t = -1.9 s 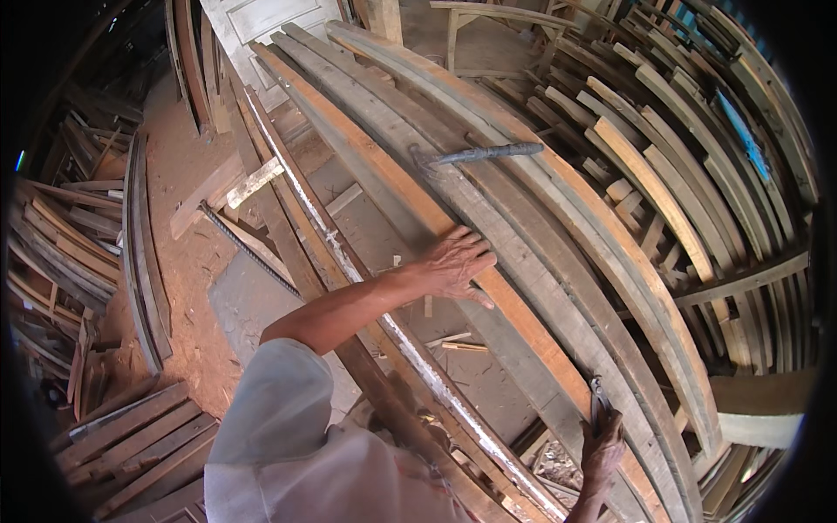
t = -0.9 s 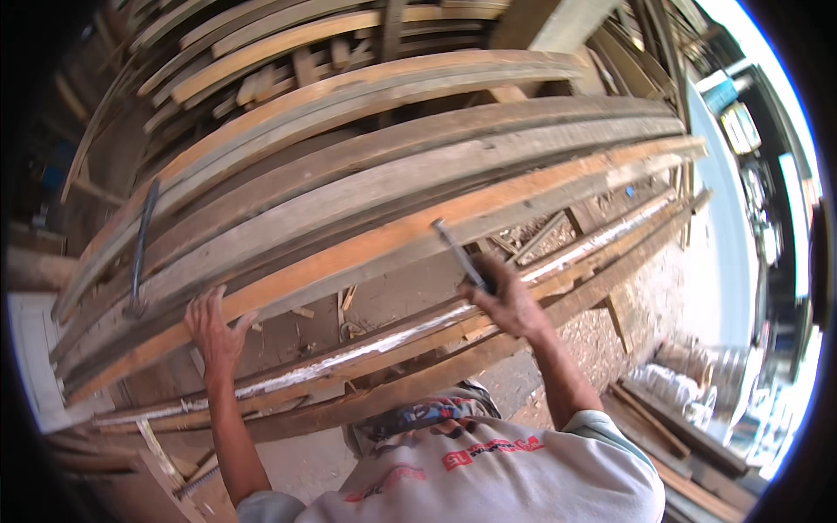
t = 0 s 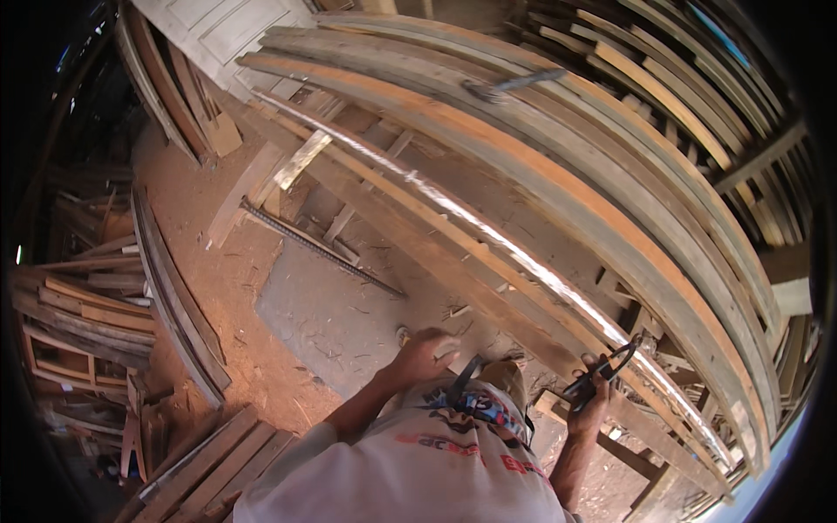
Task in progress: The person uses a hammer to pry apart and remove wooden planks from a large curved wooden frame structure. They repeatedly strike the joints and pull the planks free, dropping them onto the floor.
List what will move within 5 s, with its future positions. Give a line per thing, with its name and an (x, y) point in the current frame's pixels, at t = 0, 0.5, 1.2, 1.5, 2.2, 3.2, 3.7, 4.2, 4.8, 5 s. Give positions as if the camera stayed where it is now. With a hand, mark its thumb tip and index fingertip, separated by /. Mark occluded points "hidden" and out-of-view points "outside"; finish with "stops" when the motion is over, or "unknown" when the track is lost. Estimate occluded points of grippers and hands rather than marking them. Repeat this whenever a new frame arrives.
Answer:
long-handled metal pincers: (604, 370) (438, 257) (308, 143) (302, 117) (303, 113) (289, 101) (294, 115) (284, 109) (269, 101) (272, 102)
thick grey beam with orange face: (549, 177) (549, 177) (549, 177) (549, 177) (354, 88) (360, 86) (349, 82) stops
left hand: (456, 352)/(457, 341) (337, 316)/(336, 304) (251, 163)/(252, 156) (291, 86)/(290, 62) (305, 86)/(305, 65) (301, 82)/(306, 63) (304, 81)/(311, 64) (304, 81)/(311, 65) (301, 79)/(315, 64) (303, 78)/(318, 63)
right hand: (598, 373)/(603, 354) (429, 281)/(442, 251) (303, 155)/(312, 144) (294, 125)/(305, 119) (295, 122)/(309, 113) (282, 102)/(280, 103) (290, 117)/(295, 114) (271, 123)/(281, 111) (261, 109)/(269, 101) (266, 105)/(274, 101)

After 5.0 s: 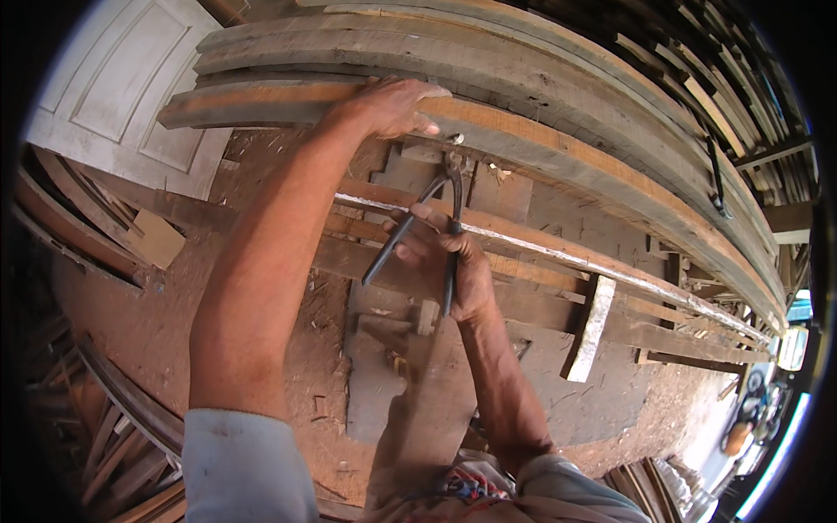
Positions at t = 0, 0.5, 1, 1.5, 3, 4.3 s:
long-handled metal pincers: (434, 220) (432, 207) (443, 202) (567, 264) (667, 432) (752, 280)
thick grey beam with orange face: (582, 160) (577, 160) (575, 160) (576, 160) (743, 285) (746, 273)
left hand: (434, 132)/(444, 94) (436, 137)/(443, 95) (434, 139)/(441, 98) (427, 135)/(439, 96) (693, 336)/(709, 315) (709, 270)/(717, 239)
right hand: (442, 238)/(414, 208) (447, 223)/(412, 197) (454, 203)/(437, 210) (581, 272)/(564, 280) (667, 439)/(656, 439) (755, 293)/(757, 289)

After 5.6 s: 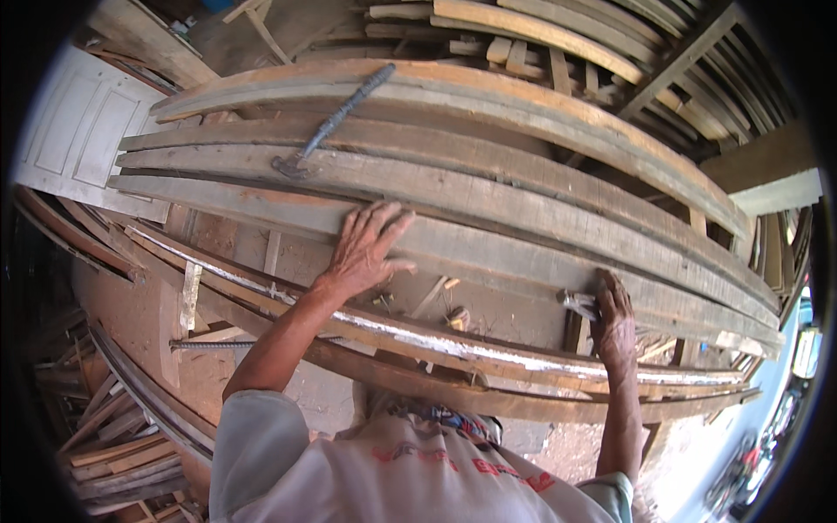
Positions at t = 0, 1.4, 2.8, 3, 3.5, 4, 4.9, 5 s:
long-handled metal pincers: (582, 305) (587, 223) stops
thick grey beam with orange face: (471, 258) (469, 230) stops
short white-painted wood block: (190, 295) (190, 295) hidden (189, 199) (267, 131) (253, 164) stops
long thin brown plank: (438, 390) (438, 390) (420, 382) (431, 381) (470, 390) (464, 386) (456, 398) (455, 399)
left hand: (410, 269)/(412, 216) (365, 370)/(360, 345) (184, 274)/(172, 280) (192, 222)/(177, 215) (254, 149)/(246, 128) (388, 392)/(405, 363) (389, 393)/(387, 372) (393, 391)/(391, 373)
right hand: (602, 308)/(601, 294) (496, 404)/(512, 376) (495, 392)/(518, 383) (495, 388)/(519, 379) (479, 418)/(509, 415) (508, 417)/(533, 413) (511, 431)/(538, 417) (519, 422)/(543, 409)

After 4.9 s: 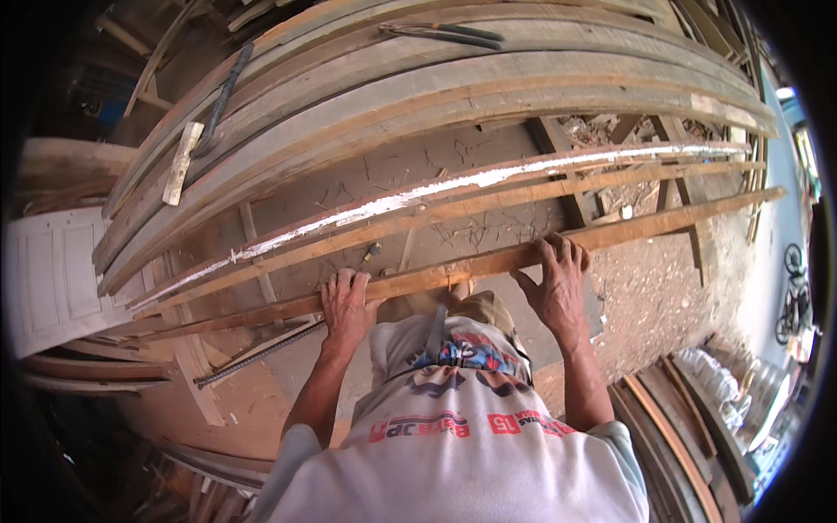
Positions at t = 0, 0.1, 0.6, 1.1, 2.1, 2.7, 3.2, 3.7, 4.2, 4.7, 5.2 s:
claw hammer with black handle: (226, 94) (226, 94) (226, 94) (222, 100) (232, 250) (510, 381) (600, 371) (451, 393) (464, 379) (513, 281) (495, 192)
long thin brown plank: (451, 272) (449, 271) (293, 305) (293, 305) (293, 305) (293, 305) (293, 305) (411, 273) (402, 269) (399, 273) (393, 278)
left hand: (383, 300)/(366, 276) (385, 295)/(372, 277) (328, 267)/(305, 247) (233, 150)/(217, 129) (175, 301)/(172, 238) (493, 289)/(493, 291) (509, 350)/(493, 324) (458, 278)/(455, 238) (448, 268)/(447, 246) (445, 265)/(444, 246) (446, 260)/(445, 246)
right hand: (520, 270)/(538, 238) (515, 247)/(533, 221) (361, 194)/(387, 116) (336, 251)/(362, 174) (425, 469)/(525, 502) (555, 406)/(526, 382) (664, 384)/(641, 384) (429, 404)/(454, 385) (445, 398)/(467, 372) (487, 280)/(502, 283) (424, 163)/(451, 190)

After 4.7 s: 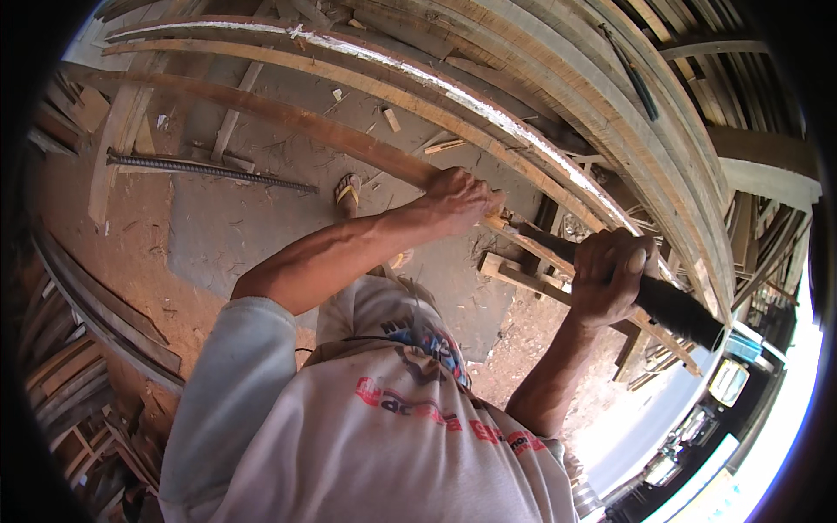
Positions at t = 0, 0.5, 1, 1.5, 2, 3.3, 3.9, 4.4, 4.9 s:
claw hammer with black handle: (602, 268) (614, 199) (634, 300) (519, 328) (516, 317) outside (589, 519) (442, 309) (381, 413)
long thin brown plank: (451, 186) (452, 186) (455, 190) (442, 183) (435, 172) (463, 176) (459, 174) (458, 180) (462, 174)
left hand: (471, 214)/(486, 198) (477, 210)/(488, 198) (473, 214)/(485, 199) (467, 221)/(492, 191) (411, 190)/(417, 151) (418, 192)/(415, 161) (418, 192)/(414, 159) (420, 192)/(419, 158) (408, 185)/(405, 142)
right hand: (641, 252)/(617, 263) (636, 145)/(627, 175) (659, 272)/(639, 262) (485, 355)/(514, 321) (508, 335)/(517, 318) outside outside/(610, 472) (419, 332)/(423, 348) (378, 405)/(371, 411)

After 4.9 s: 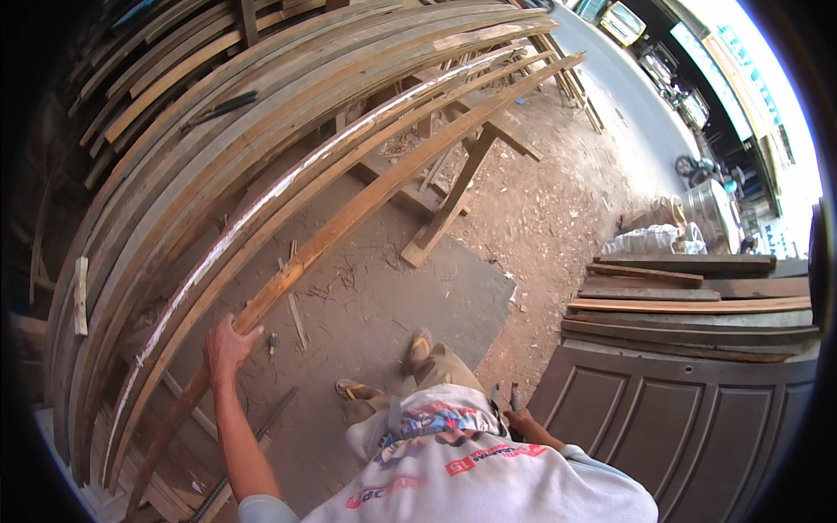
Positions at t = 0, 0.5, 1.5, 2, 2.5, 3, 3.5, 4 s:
claw hammer with black handle: (511, 412) (493, 383) (472, 401) (459, 360) (497, 356) (537, 289) (600, 140) (617, 133)
long thin brown plank: (288, 275) (349, 213) (323, 272) (332, 265) (350, 232) (369, 207) (400, 193) (430, 164)
left hand: (259, 331)/(232, 319) (335, 258)/(310, 227) (261, 370)/(244, 345) (222, 357)/(201, 334) (346, 263)/(328, 243) (347, 236)/(314, 212) (495, 134)/(472, 112) (491, 141)/(468, 121)
right hand: (500, 412)/(507, 420) (495, 385)/(499, 400) (466, 403)/(475, 412) (453, 366)/(464, 373) (490, 354)/(495, 370) (534, 288)/(533, 300) (589, 151)/(587, 157) (591, 119)/(589, 126)

